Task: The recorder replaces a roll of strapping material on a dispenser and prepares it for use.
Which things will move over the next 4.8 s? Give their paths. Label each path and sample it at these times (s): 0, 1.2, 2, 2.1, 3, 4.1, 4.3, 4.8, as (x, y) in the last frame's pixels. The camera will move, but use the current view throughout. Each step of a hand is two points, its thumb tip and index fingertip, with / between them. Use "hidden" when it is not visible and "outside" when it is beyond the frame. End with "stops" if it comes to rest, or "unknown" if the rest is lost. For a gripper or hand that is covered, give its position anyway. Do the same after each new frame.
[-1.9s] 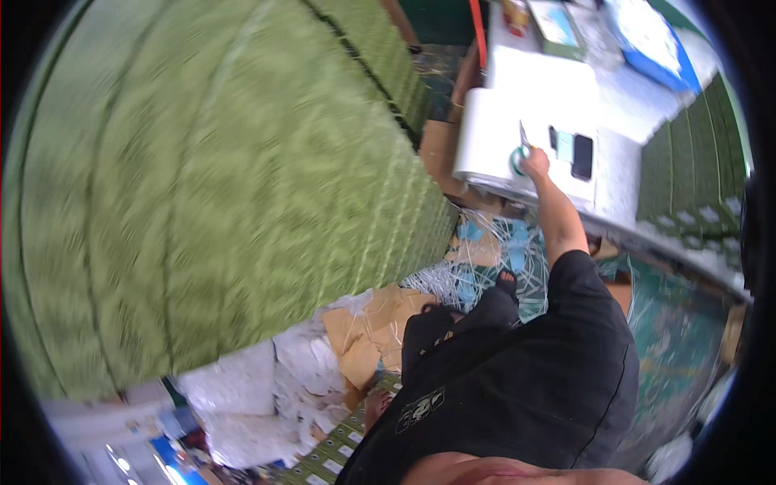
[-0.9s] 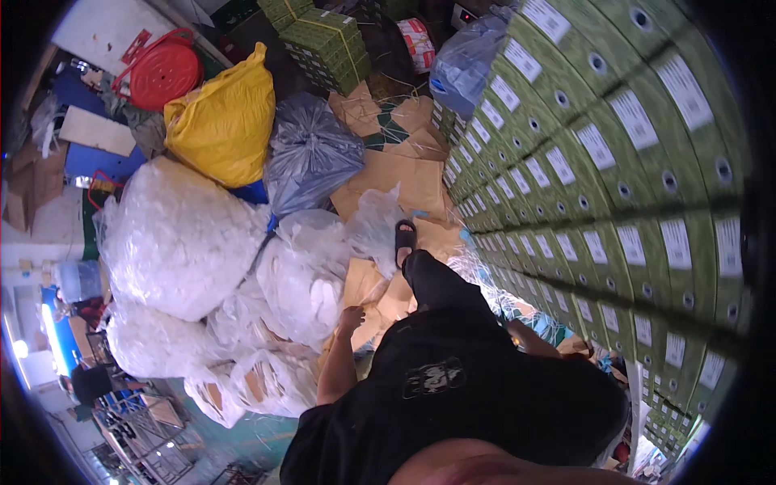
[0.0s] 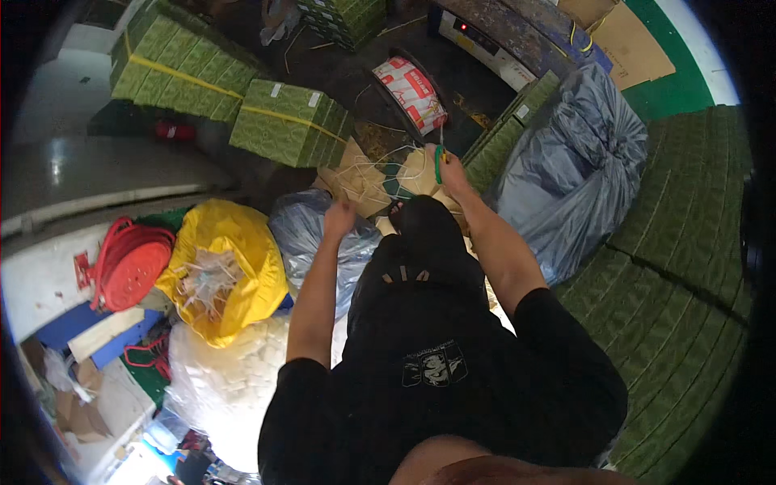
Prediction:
scissors with green and yellow handles: (440, 154) (411, 83) (409, 88) (421, 91) (448, 91) (431, 127) (423, 127) (425, 105)
dispenser reel with yellow strapping roll: (410, 95) (404, 94) (407, 91) (406, 89) (411, 85) (401, 77) stops
short yellow binding strap: hidden (396, 74) (410, 79) (410, 79) hidden (420, 100) (410, 96) (406, 87)
red and white paper wrapper: (410, 95) (404, 93) (408, 89) (407, 87) (412, 84) (400, 76) stops
left hand: (355, 206)/(350, 208) (398, 82)/(391, 84) (401, 88)/(390, 90) (399, 82)/(390, 88) (399, 83)/(396, 88) (422, 108)/(418, 97) (410, 102)/(404, 98) (404, 87)/(398, 93)
right hand: (432, 151)/(437, 162) (406, 79)/(407, 92) (405, 87)/(410, 95) (413, 89)/(419, 94) (438, 90)/(450, 93) (424, 125)/(439, 131) (414, 127)/(429, 127) (419, 102)/(421, 113)

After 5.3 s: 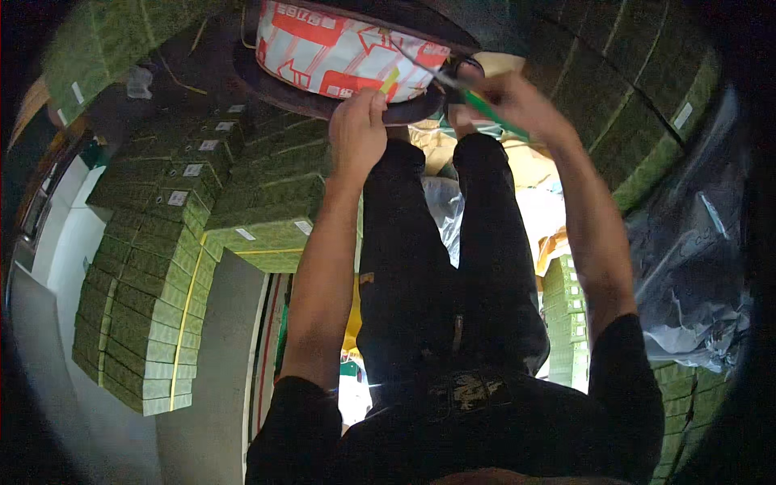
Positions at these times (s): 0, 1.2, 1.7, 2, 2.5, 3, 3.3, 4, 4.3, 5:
scissors with green and yellow handles: (461, 90) (424, 111) (402, 110) (385, 111) (329, 91) (338, 109) (403, 73) (468, 7) (523, 46) (434, 54)
dispenser reel with yellow strapping roll: (354, 53) (354, 53) (354, 53) (354, 53) (354, 53) (354, 53) (354, 53) (380, 60) (370, 38) (395, 46)
short yellow binding strap: (388, 82) (341, 93) (337, 74) (278, 50) (255, 41) (257, 73) (197, 62) stops
red and white paper wrapper: (349, 55) (349, 55) (349, 55) (349, 55) (349, 55) (349, 55) (349, 55) (378, 60) (366, 37) (392, 47)
left hand: (378, 94)/(376, 100) (311, 129)/(303, 119) (336, 94)/(335, 93) (293, 84)/(298, 77) (267, 54)/(263, 56) (307, 69)/(308, 66) (303, 65)/(302, 74) (394, 96)/(391, 99) (440, 114)/(433, 120) (368, 15)/(375, 21)
right hand: (452, 105)/(468, 96) (420, 138)/(443, 105) (418, 126)/(425, 96) (409, 132)/(415, 118) (334, 114)/(360, 100) (347, 104)/(355, 98) (394, 89)/(419, 63) (469, 45)/(480, 19) (511, 56)/(525, 40) (411, 63)/(452, 69)

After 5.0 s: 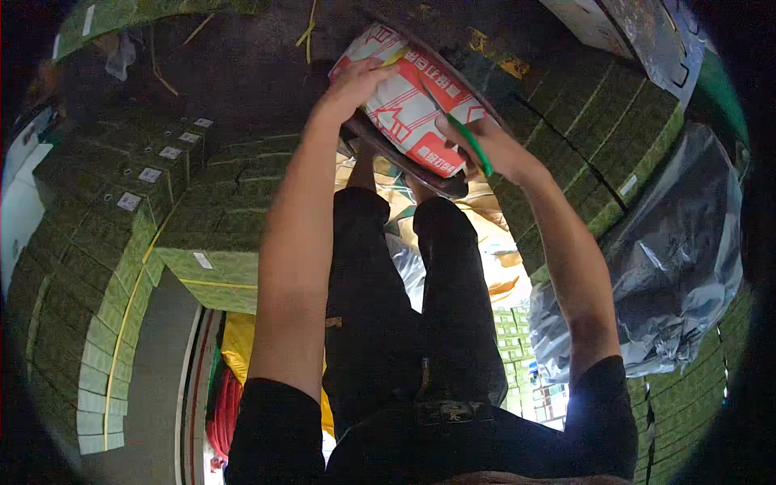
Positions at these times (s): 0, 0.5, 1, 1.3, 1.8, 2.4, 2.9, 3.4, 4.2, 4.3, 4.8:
scissors with green and yellow handles: (451, 120) (444, 100) (490, 82) (457, 79) (400, 135) (403, 135) (402, 139) (474, 35) (488, 139) (490, 149) (458, 187)
dispenser reel with yellow strapping roll: (412, 103) (407, 100) (407, 100) (407, 100) (407, 100) (407, 100) (407, 100) (415, 105) (409, 80) (417, 80) (434, 107)
short yellow binding strap: (393, 58) (401, 63) (378, 70) (351, 101) (301, 89) (347, 115) (316, 124) hidden hidden hidden hidden
short yellow binding strap: hidden hidden hidden hidden hidden hidden hidden hidden (401, 41) (401, 41) (429, 93)
red and white paper wrapper: (412, 103) (406, 99) (406, 99) (406, 99) (406, 99) (406, 99) (406, 99) (416, 105) (410, 79) (418, 80) (435, 107)
left hand: (396, 67)/(393, 74) (393, 67)/(395, 80) (373, 78)/(374, 95) (340, 112)/(357, 129) (297, 95)/(312, 102) (340, 121)/(350, 135) (303, 112)/(320, 115) (326, 100)/(323, 99) (417, 185)/(406, 183) (401, 177)/(381, 165) (433, 120)/(409, 96)
right hand: (437, 124)/(456, 135) (434, 95)/(437, 125) (468, 94)/(499, 78) (457, 104)/(480, 85) (422, 152)/(427, 144) (423, 145)/(430, 136) (411, 170)/(415, 168) (442, 51)/(485, 41) (483, 150)/(497, 135) (485, 162)/(498, 149) (449, 190)/(450, 194)

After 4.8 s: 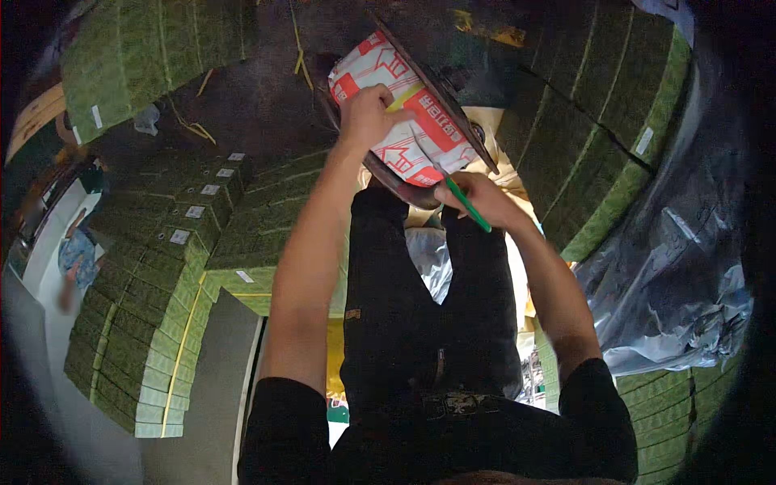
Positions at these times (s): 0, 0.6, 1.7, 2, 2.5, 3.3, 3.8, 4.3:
scissors with green and yellow handles: (449, 182) (435, 146) (427, 159) (400, 162) (397, 165) (457, 136) (476, 102) (497, 138)
dispenser reel with yellow strapping roll: (403, 112) (398, 115) (398, 115) (398, 115) (398, 115) (398, 115) (402, 115) (411, 126)
short yellow binding strap: (406, 96) (398, 97) (361, 87) (303, 95) (359, 68) (205, 98) (222, 100) (222, 100)
left hand: (414, 122)/(388, 104) (402, 109)/(384, 100) (369, 100)/(359, 115) (278, 84)/(296, 107) (355, 68)/(367, 101) (246, 82)/(219, 98) (380, 54)/(356, 45) (386, 56)/(378, 52)
right hand: (434, 188)/(446, 190) (421, 138)/(423, 167) (416, 185)/(448, 171) (397, 181)/(427, 167) (404, 182)/(434, 173) (439, 154)/(466, 137) (450, 114)/(475, 109) (477, 152)/(489, 146)

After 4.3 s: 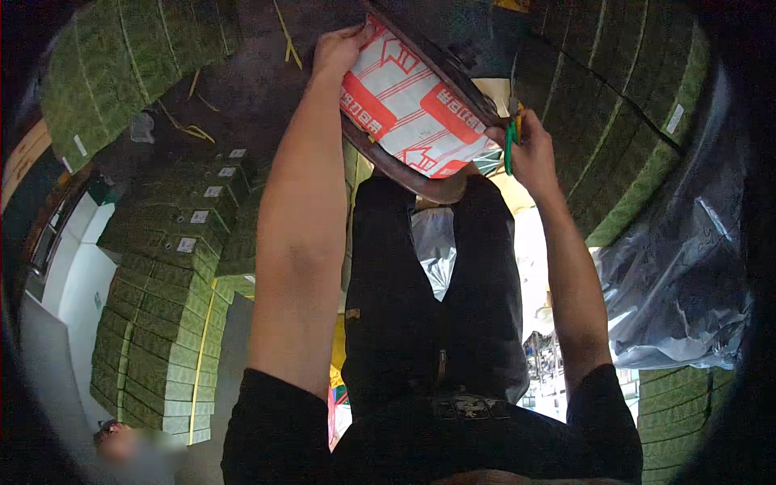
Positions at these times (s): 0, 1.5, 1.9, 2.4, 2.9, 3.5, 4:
scissors with green and yellow handles: (513, 115) (507, 124) (500, 112) (410, 18) (377, 20) (372, 10) outside
dispenser reel with yellow strapping roll: (415, 107) (418, 100) (410, 100) (378, 78) (364, 77) (337, 64) (278, 45)
red and white paper wrapper: (412, 104) (414, 104) (415, 119) (397, 111) (437, 93) (446, 161) (455, 185)
left hand: (378, 31)/(369, 28) (389, 46)/(373, 47) (430, 102)/(406, 94) (455, 159)/(415, 105) (428, 112)/(418, 104) (480, 186)/(473, 167) (495, 204)/(486, 181)
right hand: (491, 132)/(505, 124) (487, 135)/(503, 128) (480, 118)/(506, 117) (393, 41)/(433, 33) outside (378, 30)/outside (324, 0)/outside

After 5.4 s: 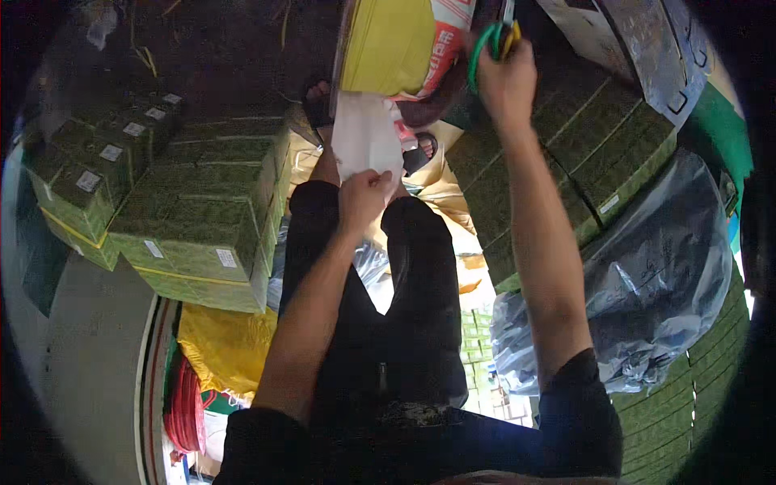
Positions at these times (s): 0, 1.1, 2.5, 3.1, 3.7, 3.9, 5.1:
scissors with green and yellow handles: (501, 33) (510, 67) (552, 55) (548, 48) (492, 134) (527, 110) (519, 76)
dispenser reel with yellow strapping roll: (403, 46) (419, 77) (455, 65) (452, 71) (458, 73) (461, 91) (450, 94)
red and white paper wrapper: (367, 138) (417, 124) (500, 63) (399, 128) (379, 148) (392, 236) (379, 158)
left hand: (384, 177)/(372, 187) (400, 159)/(397, 152) (500, 73)/(482, 75) (415, 142)/(392, 129) (359, 175)/(351, 156) (367, 232)/(361, 215) (370, 147)/(362, 156)
right hand: (471, 39)/(499, 39) (470, 79)/(490, 70) (528, 45)/(527, 60) (534, 33)/(542, 39) (474, 125)/(490, 123) (500, 112)/(516, 112) (509, 80)/(522, 79)

